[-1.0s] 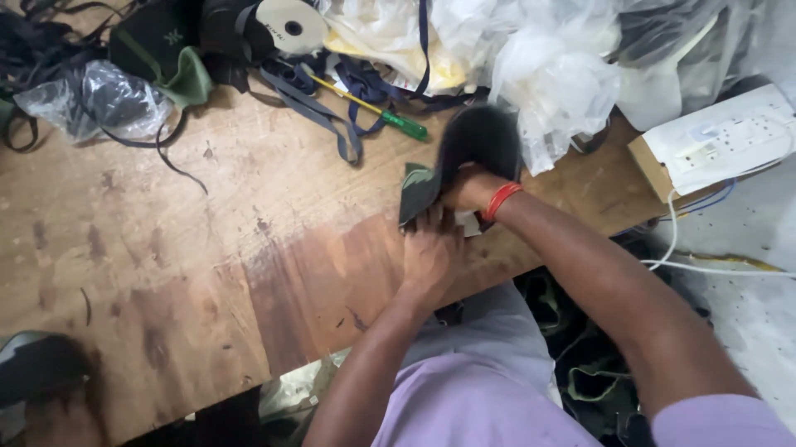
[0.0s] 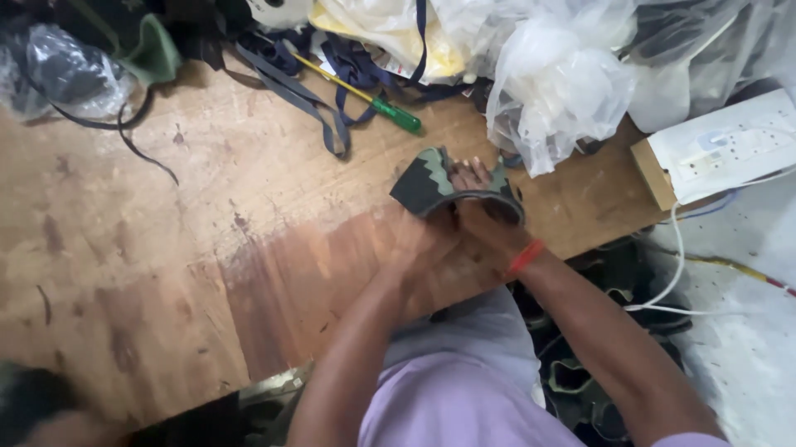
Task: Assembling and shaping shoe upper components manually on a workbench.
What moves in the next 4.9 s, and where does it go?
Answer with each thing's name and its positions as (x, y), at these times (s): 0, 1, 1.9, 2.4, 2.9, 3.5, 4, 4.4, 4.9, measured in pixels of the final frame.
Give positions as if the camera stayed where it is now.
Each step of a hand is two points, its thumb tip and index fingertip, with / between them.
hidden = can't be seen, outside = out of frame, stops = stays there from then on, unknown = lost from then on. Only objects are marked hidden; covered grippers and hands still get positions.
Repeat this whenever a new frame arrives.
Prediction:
black and green shoe upper: (453, 189) (435, 162) (449, 188) (450, 166) (449, 221) (453, 203) (457, 191) (381, 189) (377, 188)
left hand: (461, 220)/(455, 207) (431, 207)/(436, 185) (433, 228)/(441, 206) (445, 198)/(444, 191) (429, 289)/(436, 263) (429, 274)/(427, 260) (440, 259)/(434, 260) (384, 214)/(388, 204) (391, 208)/(391, 199)
right hand: (460, 205)/(453, 172) (469, 225)/(460, 204) (460, 230)/(456, 206) (467, 228)/(466, 224) (467, 244)/(451, 215) (470, 237)/(464, 208) (440, 213)/(429, 200) (422, 222)/(422, 202) (421, 204)/(419, 191)

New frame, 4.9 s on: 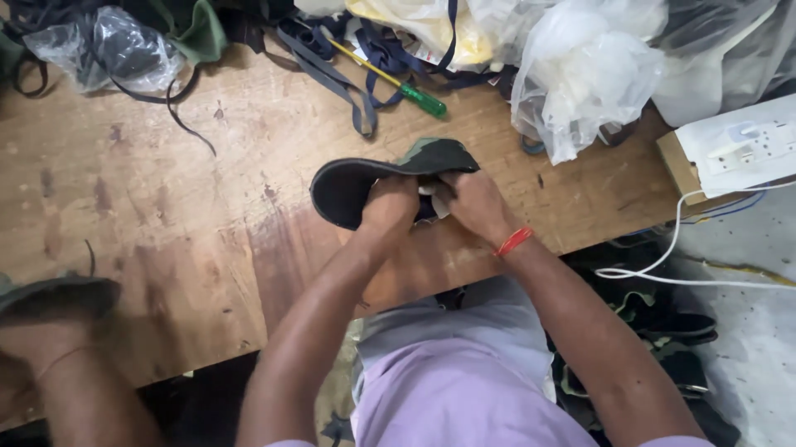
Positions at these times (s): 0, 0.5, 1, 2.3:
black and green shoe upper: (396, 171) (395, 190) (407, 196) (415, 168)
left hand: (408, 191)/(409, 183) (406, 206)/(410, 179) (421, 212)/(425, 180) (439, 183)/(429, 183)
right hand: (437, 188)/(436, 175) (440, 201)/(435, 195) (449, 203)/(451, 200) (451, 187)/(457, 186)

